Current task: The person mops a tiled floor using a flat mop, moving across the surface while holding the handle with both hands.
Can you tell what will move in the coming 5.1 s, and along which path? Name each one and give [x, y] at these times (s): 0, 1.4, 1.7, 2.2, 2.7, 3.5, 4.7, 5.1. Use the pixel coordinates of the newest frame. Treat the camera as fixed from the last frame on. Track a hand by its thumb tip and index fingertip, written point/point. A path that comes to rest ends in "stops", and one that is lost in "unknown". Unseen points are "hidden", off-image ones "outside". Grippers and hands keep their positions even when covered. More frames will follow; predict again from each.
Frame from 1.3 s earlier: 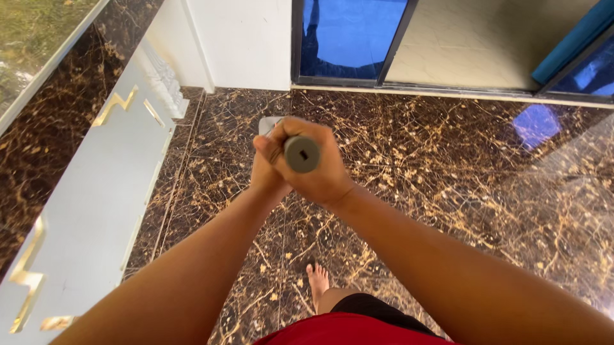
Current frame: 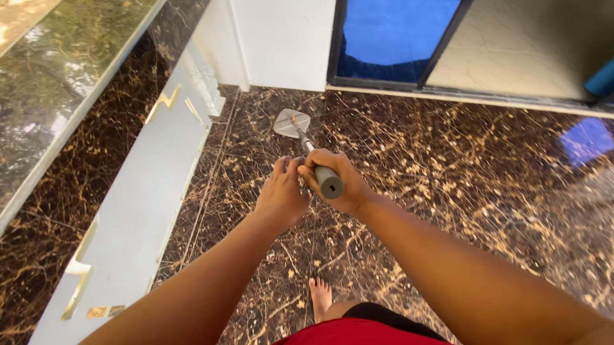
flat mop with grey handle: [307, 146] [267, 173] [276, 192] [234, 194] [215, 147] [228, 132] [86, 199] [98, 176]
left hand: [303, 196]/[299, 159] [304, 179]/[300, 164] [292, 193]/[285, 190] [267, 207]/[270, 179] [230, 215]/[224, 167] [208, 220]/[223, 176] [131, 186]/[137, 186] [148, 203]/[134, 170]
right hand: [299, 172]/[310, 175] [229, 188]/[248, 193] [209, 204]/[240, 210] [203, 203]/[214, 214] [211, 162]/[222, 164] [228, 145]/[233, 144] [13, 200]/[32, 214] [41, 186]/[60, 191]

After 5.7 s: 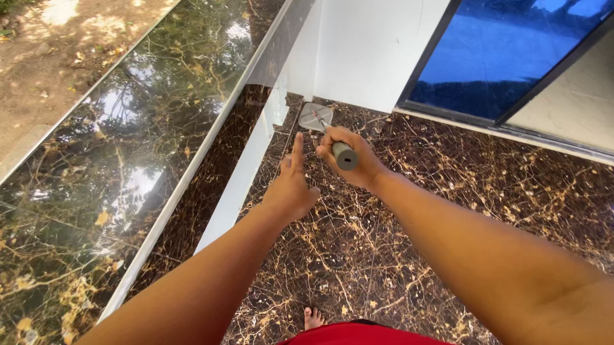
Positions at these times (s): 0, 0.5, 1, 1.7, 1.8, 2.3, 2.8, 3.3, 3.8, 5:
flat mop with grey handle: [327, 129] [327, 138] [320, 172] [326, 193] [327, 185] [331, 161] [347, 139] [362, 162] [293, 216] outside
left hand: [312, 193]/[292, 131] [317, 197]/[307, 140] [322, 196]/[321, 154] [331, 205]/[337, 178] [329, 210]/[334, 173] [331, 211]/[326, 165] [334, 213]/[324, 171] [345, 220]/[341, 167] [314, 224]/[311, 182] [342, 304]/[333, 298]
right hand: [317, 152]/[330, 156] [318, 167]/[327, 168] [308, 193]/[318, 198] [314, 198]/[321, 206] [318, 192]/[323, 199] [331, 181]/[339, 180] [343, 159]/[352, 158] [349, 195]/[357, 191] [266, 244]/[276, 245] outside

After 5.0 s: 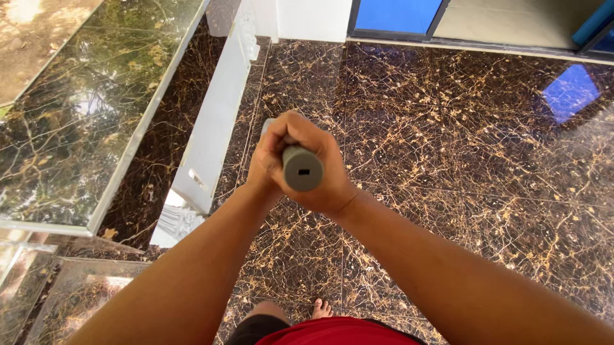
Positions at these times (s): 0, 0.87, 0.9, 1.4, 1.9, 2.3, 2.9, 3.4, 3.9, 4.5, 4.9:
flat mop with grey handle: [288, 151] [157, 239] [159, 239] [222, 182] [243, 135] [246, 109] [228, 182] [207, 272] [244, 247] [304, 163] [310, 150]
left hand: [314, 141]/[307, 140] [209, 229]/[208, 212] [209, 228]/[210, 214] [239, 203]/[231, 165] [248, 192]/[234, 145] [244, 181]/[233, 138] [235, 222]/[230, 178] [239, 259]/[235, 233] [263, 225]/[267, 209] [304, 219]/[287, 165] [306, 217]/[288, 166]
right hand: [263, 156]/[274, 152] [97, 253]/[97, 251] [98, 253]/[100, 252] [198, 198]/[196, 194] [245, 173]/[238, 165] [243, 136]/[249, 132] [232, 219]/[230, 211] [164, 307]/[174, 311] [206, 264]/[211, 267] [308, 191]/[308, 184] [315, 185]/[313, 178]

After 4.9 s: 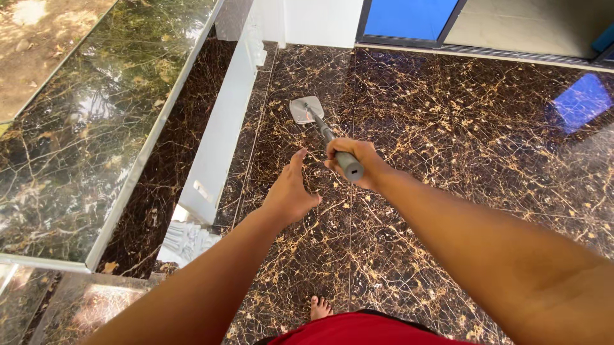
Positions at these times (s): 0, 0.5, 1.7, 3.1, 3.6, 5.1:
flat mop with grey handle: [325, 131] [350, 164] [374, 176] [523, 217] [577, 271] [510, 148]
left hand: [319, 201]/[302, 147] [341, 213]/[328, 161] [369, 238]/[361, 181] [482, 265]/[467, 196] [556, 295]/[534, 230] [489, 231]/[467, 178]
right hand: [330, 169]/[328, 161] [349, 199]/[353, 191] [367, 196]/[375, 196] [516, 225]/[525, 235] [595, 286]/[608, 298] [511, 166]/[518, 164]

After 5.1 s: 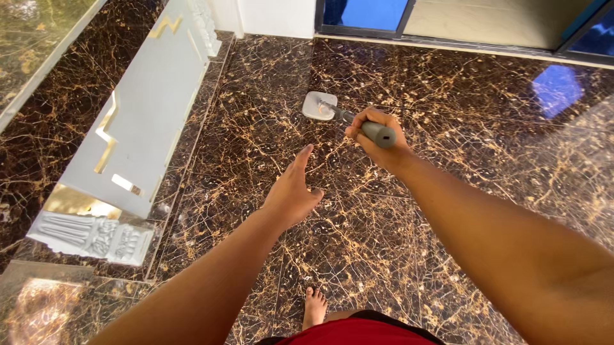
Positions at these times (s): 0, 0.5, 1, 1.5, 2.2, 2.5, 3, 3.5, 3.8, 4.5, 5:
flat mop with grey handle: [347, 117] [331, 165] [345, 226] [369, 199] [396, 135] [397, 131] [372, 170] [427, 219] [456, 227] [413, 164] [421, 125]
left hand: [321, 194]/[306, 145] [328, 217]/[324, 158] [358, 230]/[355, 208] [382, 216]/[380, 179] [392, 188]/[379, 151] [389, 188]/[375, 153] [367, 214]/[360, 174] [440, 219]/[437, 194] [478, 232]/[477, 210] [409, 210]/[402, 178] [420, 203]/[411, 174]
right hand: [351, 135]/[354, 132] [326, 195]/[329, 191] [322, 247]/[336, 258] [356, 205]/[369, 215] [388, 159]/[394, 158] [394, 157]/[400, 155] [358, 204]/[362, 202] [419, 228]/[436, 239] [446, 231]/[463, 240] [408, 187]/[411, 186] [423, 133]/[430, 133]

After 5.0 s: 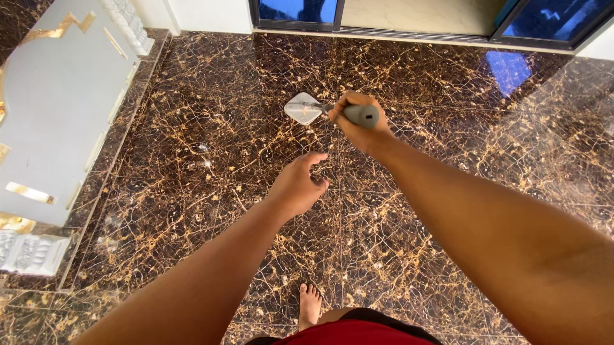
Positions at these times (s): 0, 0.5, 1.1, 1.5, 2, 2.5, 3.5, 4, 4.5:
flat mop with grey handle: [328, 109] [330, 160] [354, 191] [365, 193] [400, 147] [390, 135] [372, 213] [361, 191] [388, 147]
left hand: [326, 183]/[321, 156] [326, 202]/[326, 164] [360, 198]/[368, 180] [383, 205]/[388, 193] [401, 215]/[385, 165] [397, 212]/[379, 161] [386, 225]/[389, 192] [367, 223]/[368, 180] [379, 213]/[359, 148]
right hand: [331, 117]/[337, 117] [329, 186]/[333, 182] [336, 195]/[346, 203] [355, 208]/[363, 213] [398, 160]/[400, 161] [388, 168]/[387, 159] [358, 222]/[365, 229] [350, 224]/[360, 225] [386, 167]/[391, 165]

